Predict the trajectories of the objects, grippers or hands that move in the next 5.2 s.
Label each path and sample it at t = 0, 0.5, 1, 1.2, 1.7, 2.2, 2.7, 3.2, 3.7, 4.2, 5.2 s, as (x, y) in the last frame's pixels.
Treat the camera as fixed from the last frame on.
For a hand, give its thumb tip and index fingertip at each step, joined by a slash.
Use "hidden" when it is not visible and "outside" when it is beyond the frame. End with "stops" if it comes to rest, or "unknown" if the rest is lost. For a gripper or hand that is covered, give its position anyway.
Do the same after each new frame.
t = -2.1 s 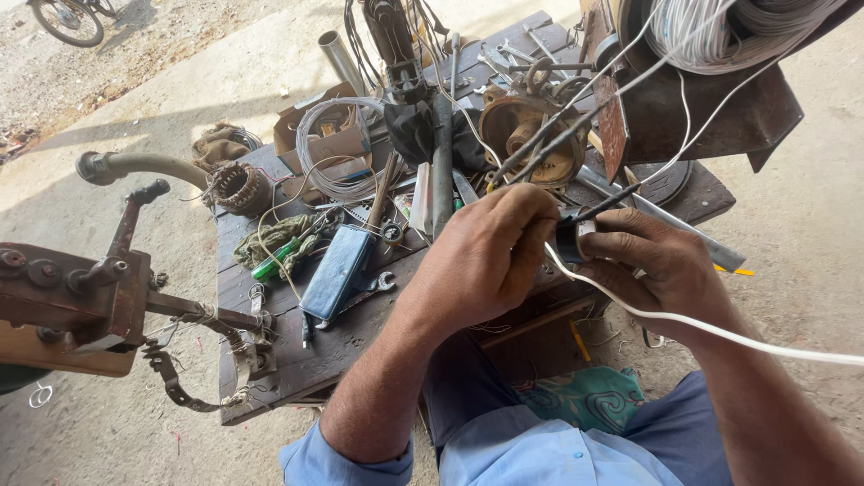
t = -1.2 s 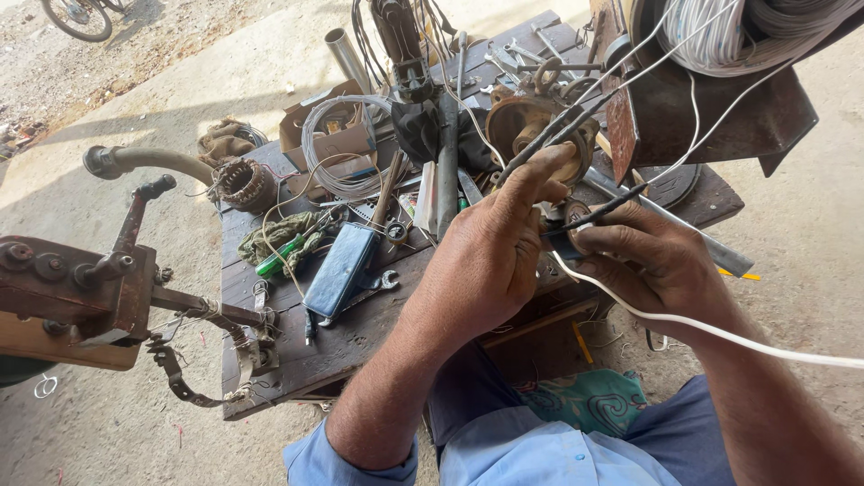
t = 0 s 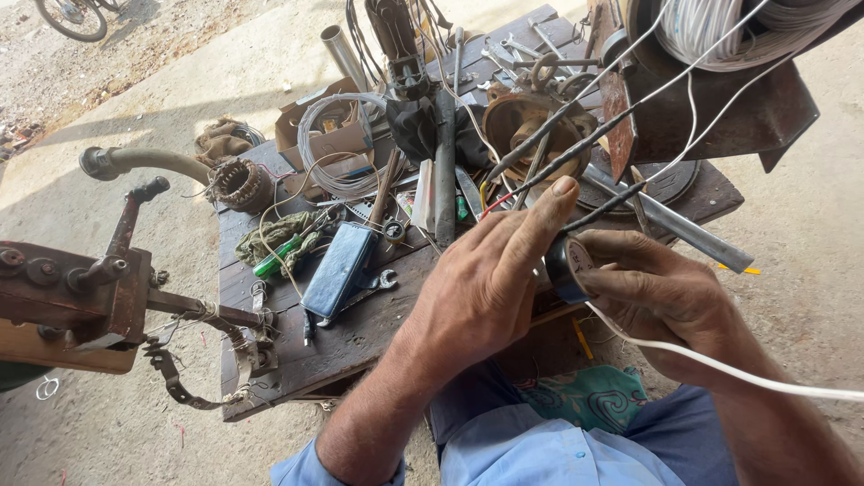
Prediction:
black electrical tape roll: (571, 269) (542, 200) (572, 252) (583, 263) (578, 269) (544, 199) (601, 270) (557, 204) (592, 258) (571, 225) (563, 216)
white and blue wire with black taped splice: (605, 207) (612, 207) (606, 207) (608, 212) (614, 211) (609, 200) (614, 214) (620, 215) (611, 213) (614, 210) (617, 207)
left hand: (528, 268)/(559, 181) (542, 263)/(575, 163) (549, 247)/(553, 155) (558, 243)/(576, 151) (538, 258)/(556, 215) (540, 249)/(533, 252) (555, 248)/(548, 242) (550, 270)/(555, 258) (558, 241)/(560, 232) (554, 260)/(565, 234) (561, 257)/(573, 230)
right hand: (602, 307)/(581, 281) (568, 237)/(588, 197) (584, 252)/(563, 217) (584, 247)/(567, 229) (610, 294)/(579, 250) (550, 197)/(540, 186) (610, 240)/(587, 236) (567, 213)/(573, 175) (603, 243)/(590, 222) (576, 246)/(576, 208) (584, 234)/(584, 208)

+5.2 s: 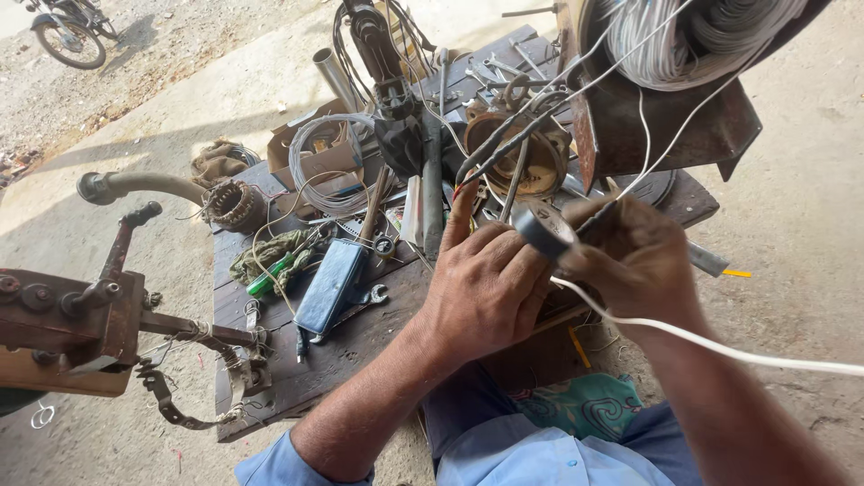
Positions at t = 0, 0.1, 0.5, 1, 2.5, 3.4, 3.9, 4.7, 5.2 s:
black electrical tape roll: (545, 228) (549, 206) (582, 254) (579, 270) (589, 260) (593, 251) (590, 238) (600, 250) (596, 244)
left hand: (544, 269)/(553, 241) (545, 266)/(551, 244) (552, 245)/(558, 226) (540, 246)/(549, 239) (550, 261)/(553, 234) (563, 236)/(562, 230) (562, 247)/(559, 234) (579, 245)/(571, 246) (559, 246)/(567, 212)
right hand: (566, 245)/(566, 219) (563, 216)/(561, 189) (593, 239)/(570, 218) (604, 267)/(585, 239) (641, 279)/(587, 247) (598, 233)/(583, 215) (609, 247)/(580, 228) (609, 235)/(592, 215) (659, 247)/(602, 243)

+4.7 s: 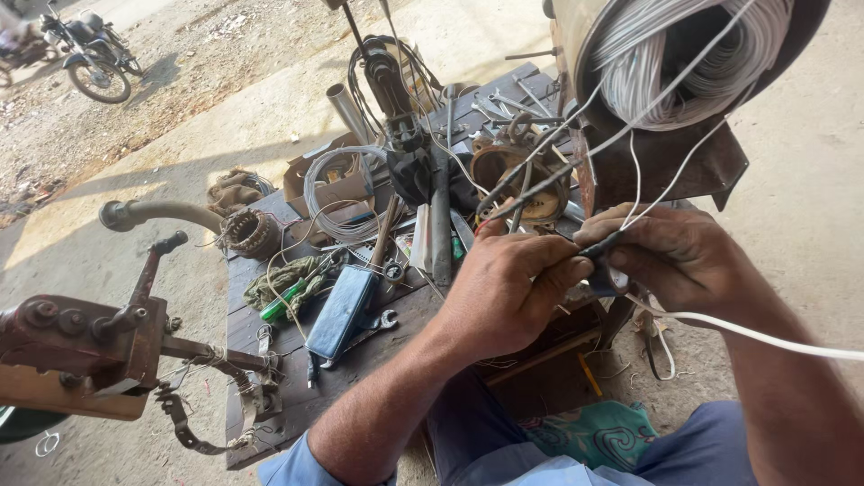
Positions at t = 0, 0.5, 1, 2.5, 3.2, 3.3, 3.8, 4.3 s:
black electrical tape roll: (605, 277) (600, 271) (583, 221) (573, 213) (615, 259) (614, 265) (625, 262) (582, 231)
left hand: (584, 272)/(576, 272) (564, 272)/(571, 240) (592, 285)/(585, 275) (589, 277)/(584, 267) (586, 266)/(581, 264) (584, 267)/(580, 255) (574, 259)/(574, 239) (600, 271)/(582, 272)
right hand: (613, 262)/(595, 242) (661, 274)/(606, 270) (600, 217)/(589, 198) (585, 213)/(582, 198) (622, 209)/(598, 217) (615, 216)/(589, 224) (645, 226)/(618, 248) (591, 199)/(579, 201)

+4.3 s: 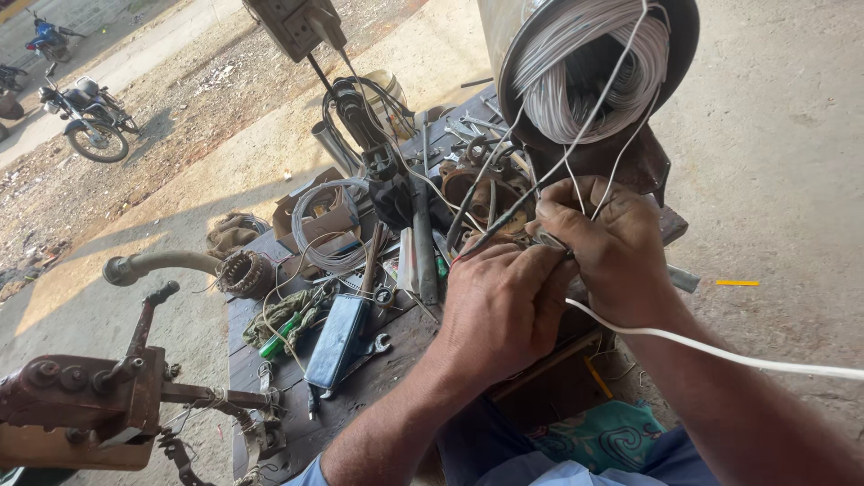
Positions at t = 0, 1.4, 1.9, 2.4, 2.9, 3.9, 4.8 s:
black electrical tape roll: (551, 239) (536, 222) (545, 220) (577, 242) (602, 246) (562, 203) (578, 234)
white and blue wire with black taped splice: (571, 250) (563, 236) (565, 241) (557, 230) (564, 231) (559, 241) (544, 253)
left hand: (569, 275)/(554, 278) (551, 264)/(551, 253) (555, 258)/(553, 261) (543, 246)/(550, 254) (552, 247)/(547, 233) (558, 258)/(549, 236) (566, 244)/(549, 198)
right hand: (554, 208)/(545, 211) (588, 194)/(558, 204) (591, 208)/(559, 203) (585, 220)/(549, 217) (608, 201)/(595, 217) (593, 248)/(564, 202) (580, 223)/(575, 210)

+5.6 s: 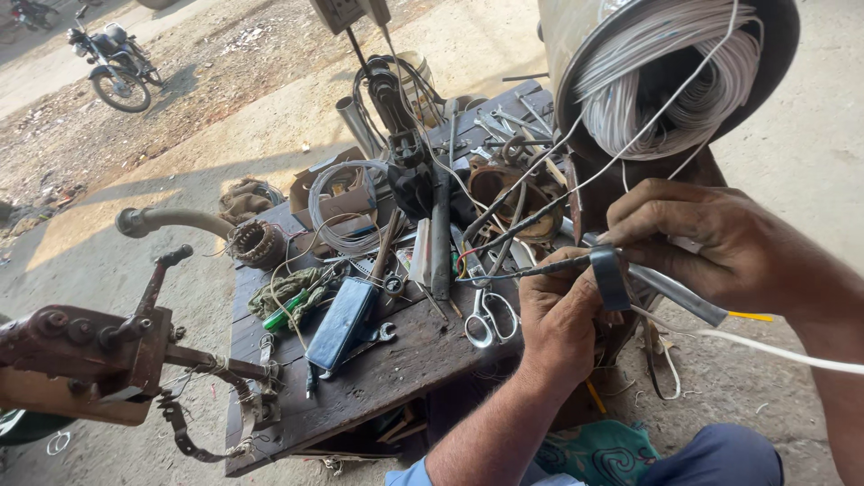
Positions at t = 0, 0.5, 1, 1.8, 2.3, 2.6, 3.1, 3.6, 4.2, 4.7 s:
black electrical tape roll: (609, 278) (580, 227) (585, 272) (582, 244) (570, 247) (587, 279) (589, 304) (558, 247) (592, 297) (564, 276)
white and blue wire with black taped splice: (563, 265) (564, 268) (568, 279) (542, 270) (558, 277) (569, 284) (552, 292) (556, 283) (560, 284) (531, 293)
left hand: (601, 267)/(613, 271) (585, 271)/(568, 258) (586, 266)/(579, 226) (565, 253)/(583, 271) (581, 286)/(545, 231) (582, 278)/(584, 243) (594, 292)/(609, 298) (573, 291)/(511, 232) (578, 289)/(585, 259) (560, 276)/(590, 298)
right hand: (627, 266)/(616, 246) (602, 252)/(618, 242) (620, 269)/(605, 254) (603, 260)/(597, 240) (593, 262)/(599, 234) (614, 274)/(596, 258) (602, 272)/(588, 256) (582, 265)/(599, 258) (600, 281)/(580, 262) (592, 298)/(580, 263)

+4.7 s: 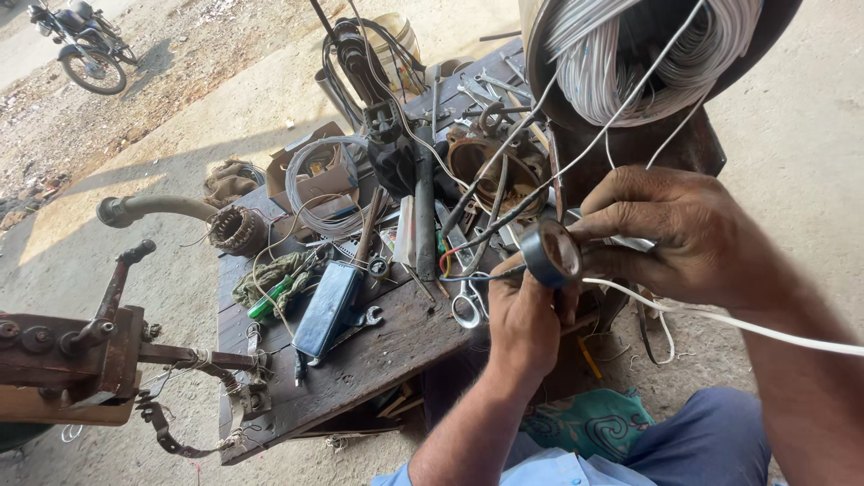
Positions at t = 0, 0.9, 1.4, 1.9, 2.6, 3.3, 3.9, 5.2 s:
black electrical tape roll: (551, 252) (578, 292) (530, 240) (562, 272) (565, 267) (583, 294) (530, 268) (546, 269)
white and blue wire with black taped splice: (516, 273) (543, 275) (497, 279) (545, 282) (525, 286) (550, 282) (492, 290) (543, 294)
left hand: (546, 252)/(578, 273) (575, 276)/(582, 261) (525, 258)/(514, 216) (550, 267)/(560, 235) (550, 276)/(589, 301) (571, 283)/(566, 263) (512, 275)/(545, 261) (557, 315)/(522, 244)
right hand: (579, 275)/(566, 239) (582, 271)/(561, 249) (558, 266)/(562, 245) (586, 283)/(560, 255) (596, 280)/(586, 253) (603, 285)/(569, 264) (561, 283)/(561, 263) (556, 272)/(569, 252)

